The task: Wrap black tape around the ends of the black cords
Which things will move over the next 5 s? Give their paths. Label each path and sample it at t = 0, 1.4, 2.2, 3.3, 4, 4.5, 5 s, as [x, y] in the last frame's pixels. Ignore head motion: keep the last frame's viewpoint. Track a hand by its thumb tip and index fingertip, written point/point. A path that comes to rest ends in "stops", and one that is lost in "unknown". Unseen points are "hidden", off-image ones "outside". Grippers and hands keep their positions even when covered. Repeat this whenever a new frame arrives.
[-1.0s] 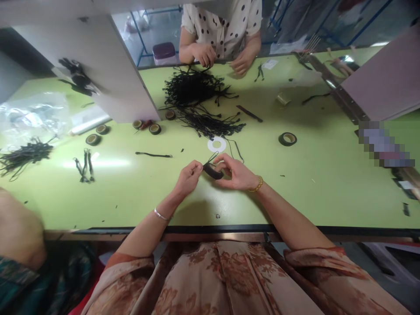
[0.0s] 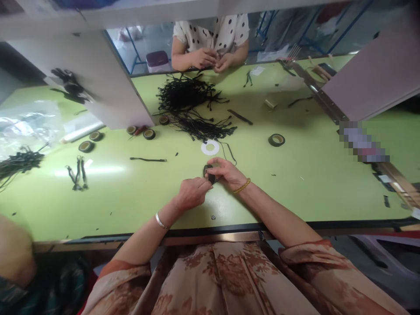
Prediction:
black tape roll: [209, 173] [203, 172] [211, 166] [207, 173] [211, 165] [207, 171] [205, 175]
black cord: [211, 184] [198, 172] [202, 173] [205, 180] [204, 175] [193, 171] [198, 174]
left hand: [208, 186]/[207, 187] [199, 174]/[198, 177] [201, 174]/[199, 182] [205, 179]/[202, 183] [203, 177]/[200, 187] [196, 166]/[194, 172] [199, 173]/[199, 180]
right hand: [208, 168]/[210, 163] [212, 156]/[204, 162] [214, 168]/[218, 154] [203, 171]/[203, 166] [215, 167]/[221, 156] [208, 179]/[208, 170] [207, 171]/[204, 165]

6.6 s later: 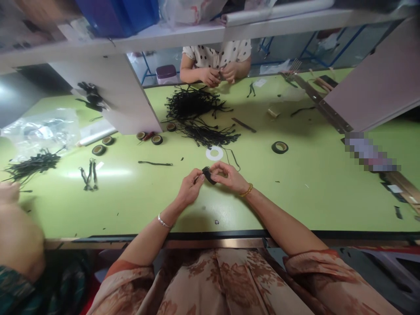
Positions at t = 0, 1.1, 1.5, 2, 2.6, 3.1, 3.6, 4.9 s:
black tape roll: [209, 176] [209, 172] [207, 178] [214, 184] [214, 184] [213, 185] [213, 187] hidden
black cord: [200, 176] [208, 183] [198, 171] [204, 177] [207, 178] [204, 178] [206, 181] hidden
left hand: [205, 176]/[203, 180] [208, 184]/[208, 185] [196, 175]/[195, 178] [202, 178]/[203, 180] [203, 178]/[203, 181] [204, 179]/[199, 186] [207, 182]/[199, 190] [213, 188]/[209, 194]
right hand: [211, 178]/[211, 172] [208, 179]/[210, 166] [210, 176]/[211, 174] [209, 181]/[207, 178] [206, 182]/[206, 183] [205, 184]/[204, 184] [205, 187]/[210, 190] [208, 181]/[210, 184]

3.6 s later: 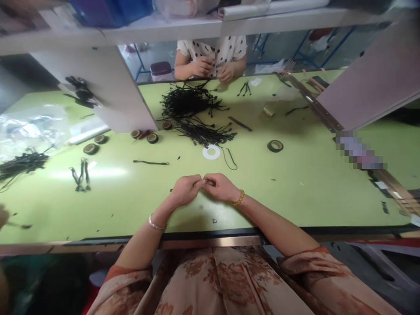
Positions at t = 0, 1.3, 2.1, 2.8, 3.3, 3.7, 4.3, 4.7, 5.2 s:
black tape roll: [210, 186] hidden [205, 178] stops
black cord: [203, 180] hidden [188, 188] [200, 175] [197, 174] [195, 173] [199, 173] [188, 167] [150, 153]
left hand: [204, 181]/[196, 190] [211, 188]/[206, 194] [200, 171]/[196, 181] [203, 179]/[200, 184] [199, 178]/[197, 184] [195, 171]/[191, 183] [200, 177]/[198, 179] [185, 168]/[184, 172] [165, 162]/[159, 155]
right hand: [202, 186]/[207, 190] [205, 181]/[208, 184] [201, 174]/[200, 173] [204, 172]/[205, 175] [213, 161]/[219, 171] [211, 172]/[213, 177] [208, 172]/[213, 179] [213, 165]/[216, 170] [231, 150]/[230, 152]

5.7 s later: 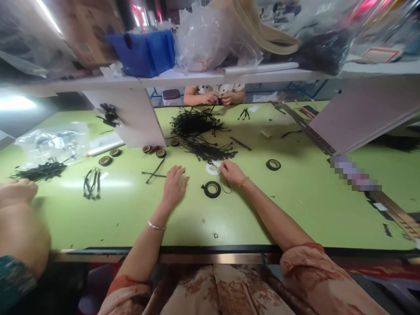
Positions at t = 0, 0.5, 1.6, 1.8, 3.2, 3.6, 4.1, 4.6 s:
black tape roll: [212, 189] [212, 189] [212, 189] [212, 189] [212, 189] [212, 189] [210, 190] [195, 181]
black cord: [222, 178] [193, 178] [198, 183] [198, 180] [199, 174] [200, 175] [188, 171] [188, 174]
left hand: [187, 178]/[186, 169] [188, 179]/[189, 182] [195, 188]/[196, 191] [195, 186]/[196, 189] [192, 184]/[193, 190] [191, 183]/[192, 187] [188, 177]/[187, 180] [189, 177]/[186, 180]
right hand: [221, 169]/[221, 170] [198, 185]/[198, 178] [200, 185]/[205, 192] [203, 182]/[207, 188] [211, 164]/[215, 172] [210, 164]/[214, 172] [207, 197]/[215, 194] [199, 186]/[202, 187]

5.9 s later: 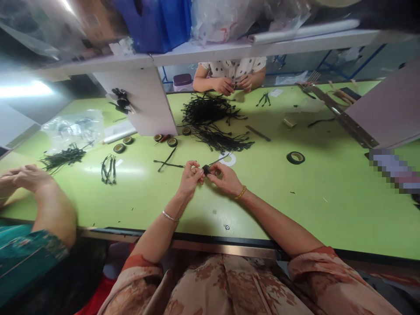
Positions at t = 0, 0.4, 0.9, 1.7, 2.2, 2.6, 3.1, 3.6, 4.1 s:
black cord: [213, 163] [217, 167] [221, 167] [214, 174] [218, 176] [213, 174] [204, 171] [217, 164] [210, 173]
left hand: [205, 169]/[197, 167] [209, 172]/[202, 171] [207, 174]/[209, 177] [213, 177]/[212, 179] [207, 175]/[204, 176] [208, 175]/[207, 178] [205, 169]/[201, 174] [204, 170]/[203, 176] [210, 176]/[208, 182]
right hand: [209, 175]/[211, 173] [209, 171]/[212, 172] [210, 173]/[213, 172] [214, 172]/[209, 167] [219, 171]/[215, 156] [218, 177]/[214, 161] [212, 182]/[215, 180] [212, 177]/[211, 173] [216, 167]/[220, 168]

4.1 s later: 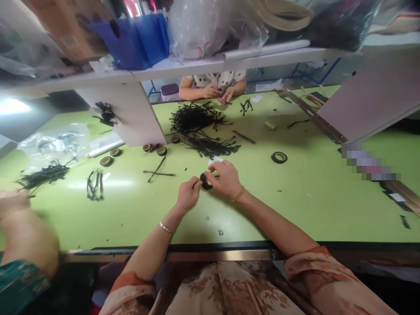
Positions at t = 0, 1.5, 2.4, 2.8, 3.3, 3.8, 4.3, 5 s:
black tape roll: [206, 180] [208, 179] [206, 186] [206, 190] [208, 179] [211, 174] [207, 181] [212, 182]
black cord: [201, 180] [203, 171] [203, 182] [204, 181] [210, 189] [205, 182] [202, 171] [210, 175]
left hand: [200, 183]/[199, 189] [198, 180]/[195, 182] [200, 183]/[201, 188] [204, 186]/[202, 193] [211, 190]/[206, 197] [206, 184]/[201, 192] [197, 176]/[194, 184] [203, 182]/[203, 185]
right hand: [206, 174]/[209, 174] [216, 184]/[213, 178] [207, 173]/[211, 173] [202, 181]/[207, 188] [205, 179]/[210, 170] [211, 178]/[215, 167] [214, 187]/[210, 180] [206, 174]/[213, 179]

